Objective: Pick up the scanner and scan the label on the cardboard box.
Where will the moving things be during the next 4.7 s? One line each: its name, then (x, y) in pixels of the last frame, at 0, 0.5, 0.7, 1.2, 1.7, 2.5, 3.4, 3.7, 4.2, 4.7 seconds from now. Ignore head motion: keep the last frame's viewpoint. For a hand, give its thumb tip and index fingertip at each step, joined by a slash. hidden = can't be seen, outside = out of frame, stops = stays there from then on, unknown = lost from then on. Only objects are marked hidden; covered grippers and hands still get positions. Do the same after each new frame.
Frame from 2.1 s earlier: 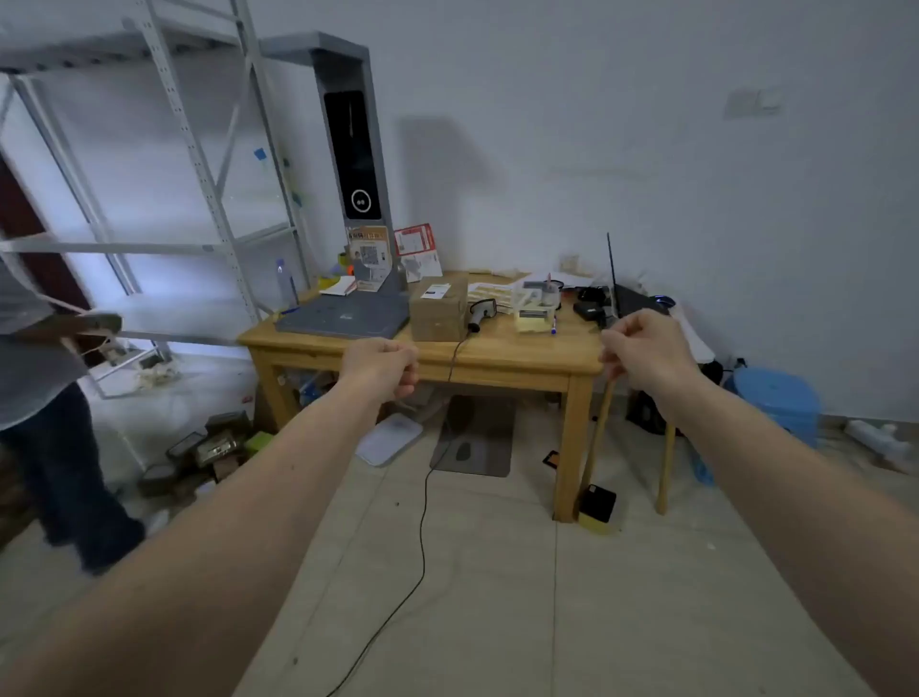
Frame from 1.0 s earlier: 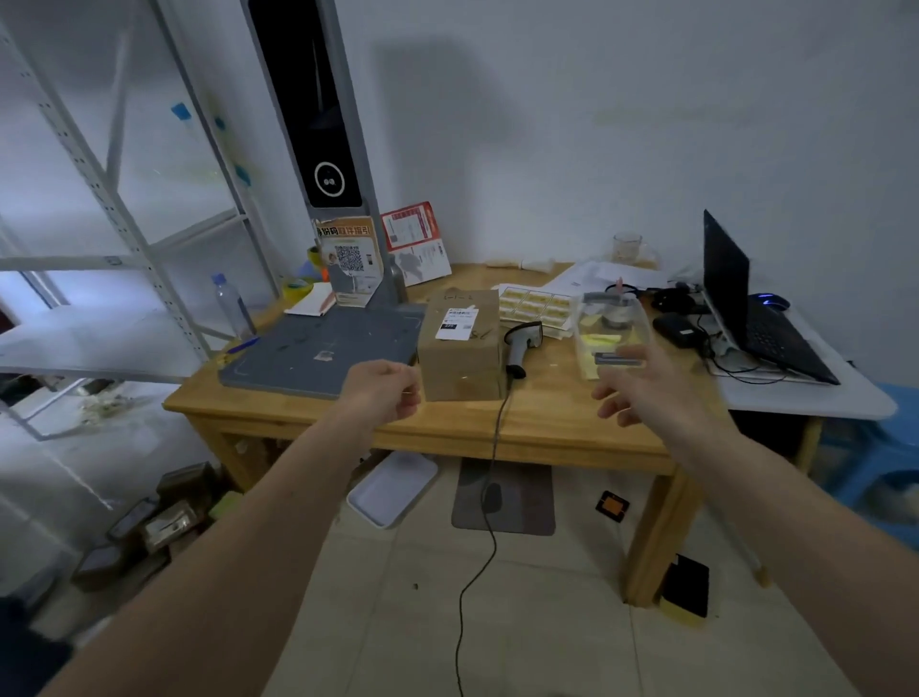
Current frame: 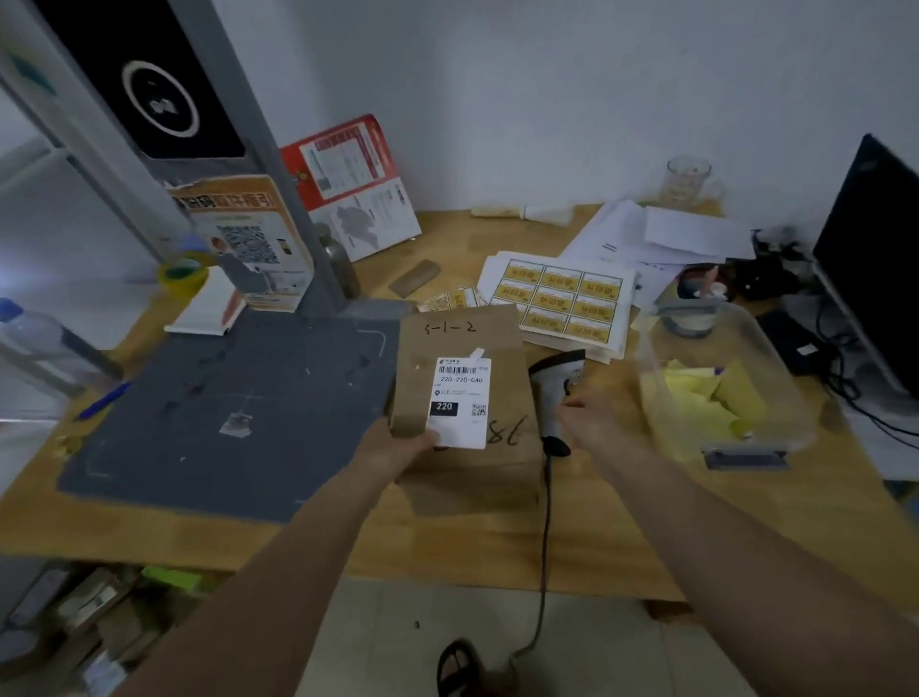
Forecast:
brown cardboard box with white label: (465, 402) (469, 403) (470, 404) (469, 402) (443, 356) (446, 350) (455, 349) (454, 348) (461, 354) (474, 413)
gray and black corded barcode scanner: (551, 392) (553, 389) (551, 386) (557, 350) (550, 350) (526, 364) (564, 399) (577, 392) (560, 376) (590, 389)
left hand: (440, 436)/(419, 425) (449, 425)/(430, 432) (452, 424)/(429, 428) (459, 442)/(429, 413) (465, 452)/(435, 412) (430, 400)/(393, 369) (431, 398)/(397, 367) (428, 397)/(398, 367) (429, 397)/(402, 369) (424, 400)/(406, 393)
right hand: (561, 421)/(574, 420) (551, 402)/(548, 406) (538, 404)/(539, 402) (524, 354)/(527, 351) (518, 357)/(523, 338) (499, 374)/(496, 356) (520, 378)/(528, 399) (533, 373)/(535, 390) (527, 360)/(533, 360) (559, 378)/(563, 389)

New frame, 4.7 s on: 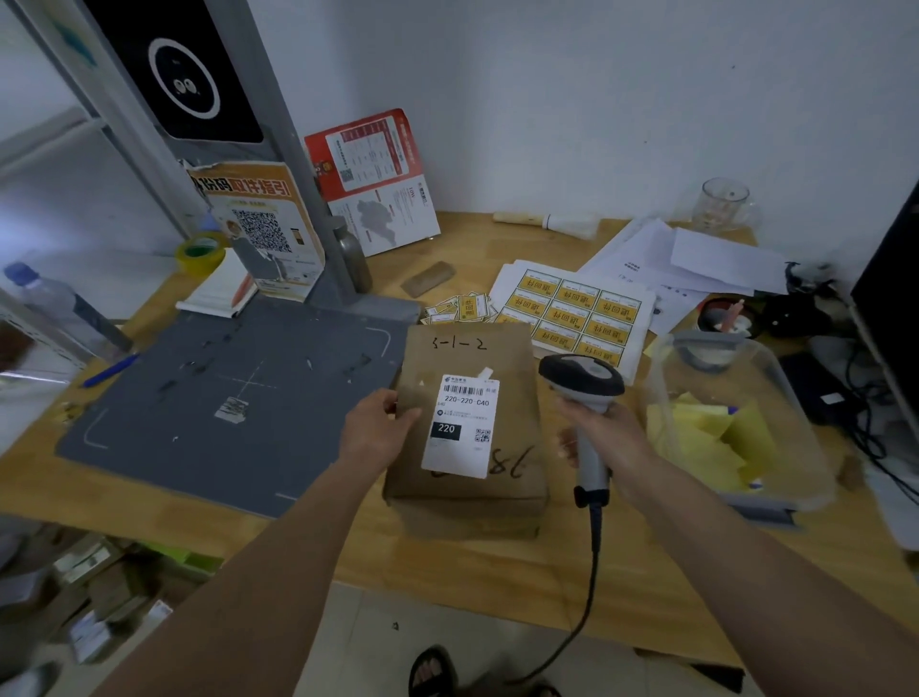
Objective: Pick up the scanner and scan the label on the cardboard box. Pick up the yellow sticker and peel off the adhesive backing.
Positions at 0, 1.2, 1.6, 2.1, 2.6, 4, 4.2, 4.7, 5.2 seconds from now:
brown cardboard box with white label: (468, 424) (483, 441) stops
gray and black corded barcode scanner: (587, 417) (566, 439) stops
yellow sticker with backing: (472, 306) (472, 306) (472, 306) (469, 306) (465, 261) (491, 319) (489, 323) (506, 288) (491, 281)
left hand: (416, 407)/(399, 397) (387, 296)/(383, 305) (392, 312)/(390, 312) (402, 322)/(392, 318) (430, 285)/(423, 290) (464, 287)/(471, 294) (466, 288)/(472, 282) (515, 314)/(511, 261) (492, 285)/(514, 249)
right hand: (555, 402)/(558, 413) (505, 288)/(513, 293) (459, 309)/(476, 310) (486, 304)/(486, 296) (463, 272)/(471, 273) (514, 326)/(520, 320) (497, 312)/(496, 309) (513, 277)/(524, 290) (484, 261)/(495, 247)

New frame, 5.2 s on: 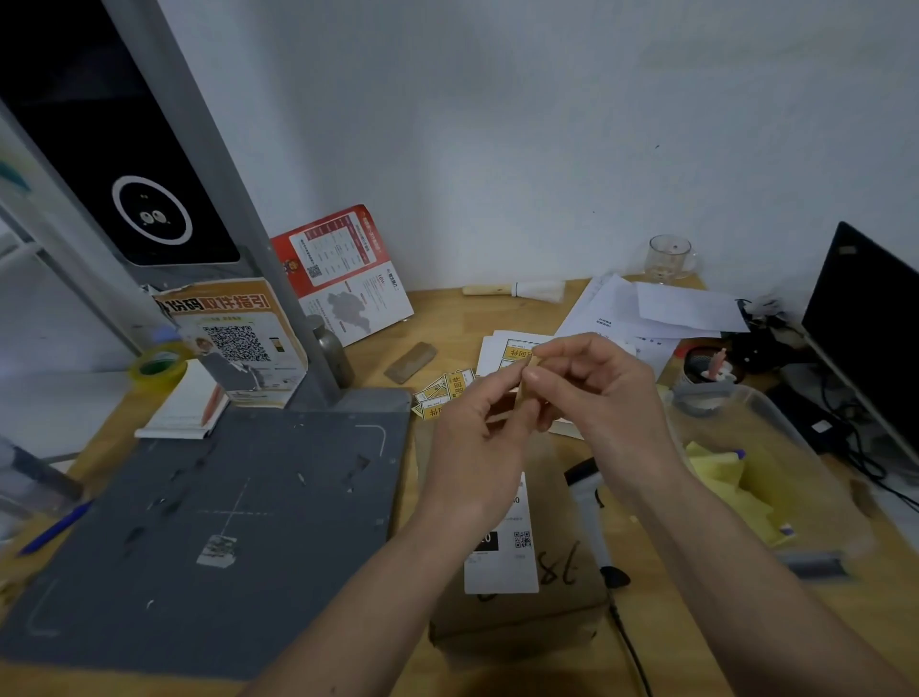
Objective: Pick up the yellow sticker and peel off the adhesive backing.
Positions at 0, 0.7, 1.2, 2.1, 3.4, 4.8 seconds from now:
yellow sticker with backing: (527, 388) (525, 400) (527, 408) (524, 401) (520, 404) (531, 410)
left hand: (538, 398)/(554, 360) (529, 379)/(547, 360) (521, 379)/(543, 361) (522, 371)/(538, 351) (517, 365)/(532, 342) (523, 364)/(545, 349)
right hand: (526, 376)/(531, 358) (526, 371)/(525, 363) (528, 370)/(525, 364) (526, 362)/(524, 358) (522, 361)/(518, 355) (539, 362)/(531, 346)

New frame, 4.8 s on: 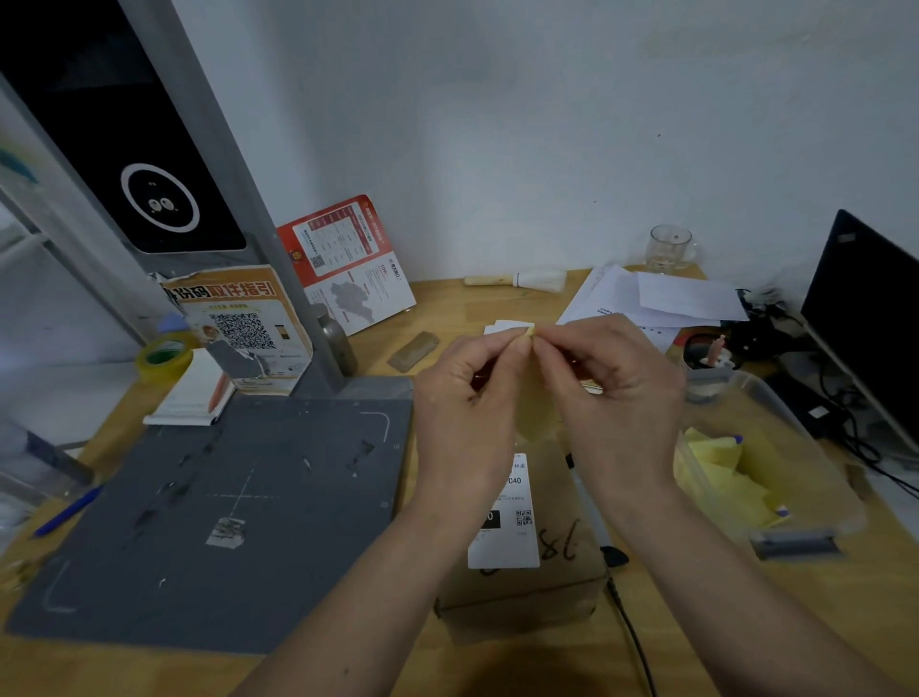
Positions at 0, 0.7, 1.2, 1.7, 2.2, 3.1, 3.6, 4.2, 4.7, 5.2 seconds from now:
yellow sticker with backing: (533, 387) (531, 390) (528, 387) (526, 389) (524, 388) (489, 355) (521, 373) (522, 381) (524, 376) (517, 379)
left hand: (525, 339)/(547, 323) (528, 341)/(546, 331) (525, 336)/(542, 328) (521, 336)/(541, 329) (520, 338)/(540, 330) (513, 347)/(527, 336) (521, 347)/(537, 321) (521, 341)/(531, 317) (525, 339)/(540, 320) (518, 343)/(534, 324)
right hand: (541, 338)/(533, 322) (547, 340)/(540, 333) (546, 336)/(537, 323) (541, 336)/(535, 338) (539, 336)/(529, 334) (505, 349)/(505, 343) (523, 334)/(527, 317) (528, 333)/(520, 312) (527, 328)/(525, 313) (520, 330)/(516, 322)

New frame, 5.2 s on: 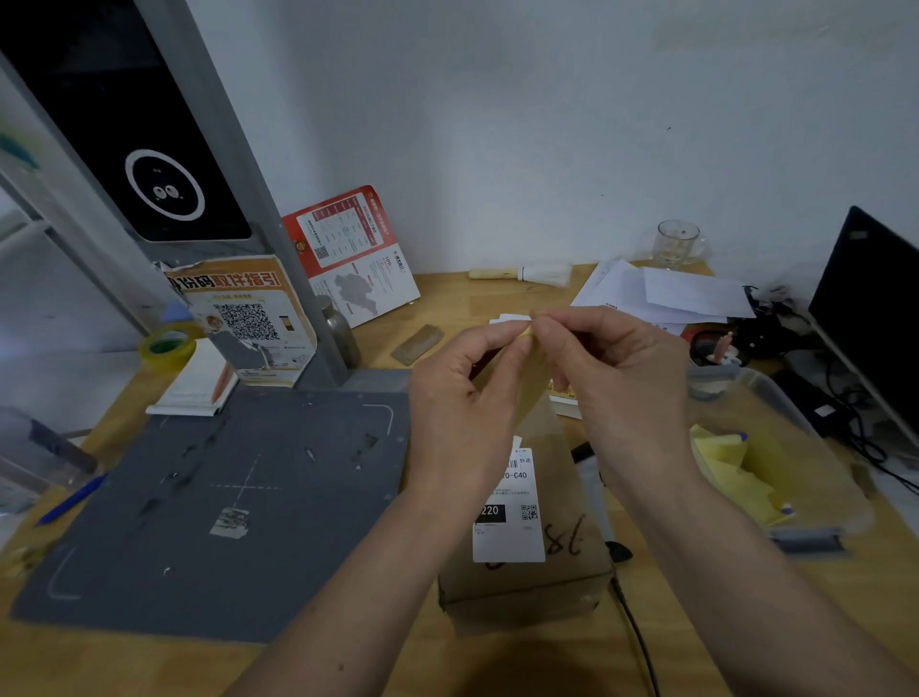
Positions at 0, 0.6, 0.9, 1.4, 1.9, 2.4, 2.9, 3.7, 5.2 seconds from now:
left hand: (533, 337)/(550, 317) (529, 335)/(542, 322) (525, 336)/(536, 312) (540, 338)/(548, 311) (538, 343)/(551, 315) (525, 334)/(530, 324) (539, 323)/(538, 324) (522, 322)/(539, 319) (533, 330)/(539, 329)
right hand: (534, 324)/(531, 316) (540, 328)/(534, 310) (541, 328)/(541, 314) (561, 325)/(552, 312) (561, 327)/(550, 322) (531, 330)/(543, 325) (528, 333)/(539, 328) (523, 330)/(537, 328) (537, 321)/(532, 306)

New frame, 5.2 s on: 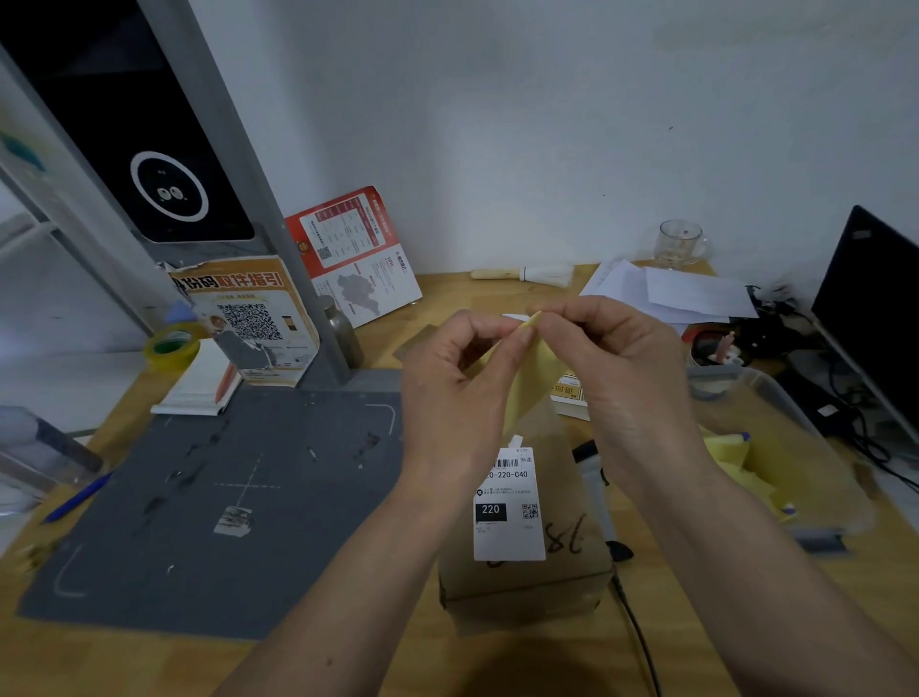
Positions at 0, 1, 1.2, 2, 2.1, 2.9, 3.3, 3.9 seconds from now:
yellow sticker with backing: (528, 369) (519, 329) (522, 327) (533, 374) (534, 380) (530, 394) (533, 395) (541, 395)
left hand: (532, 329)/(537, 328) (512, 340)/(520, 318) (511, 343)/(523, 323) (531, 332)/(539, 313) (531, 332)/(541, 308) (525, 333)/(531, 316) (526, 337)/(537, 318) (537, 336)/(548, 311)
right hand: (536, 321)/(530, 305) (536, 336)/(533, 339) (538, 339)/(543, 346) (541, 317)/(543, 309) (538, 320)/(536, 300) (543, 322)/(540, 298) (546, 325)/(538, 323) (548, 329)/(541, 323)

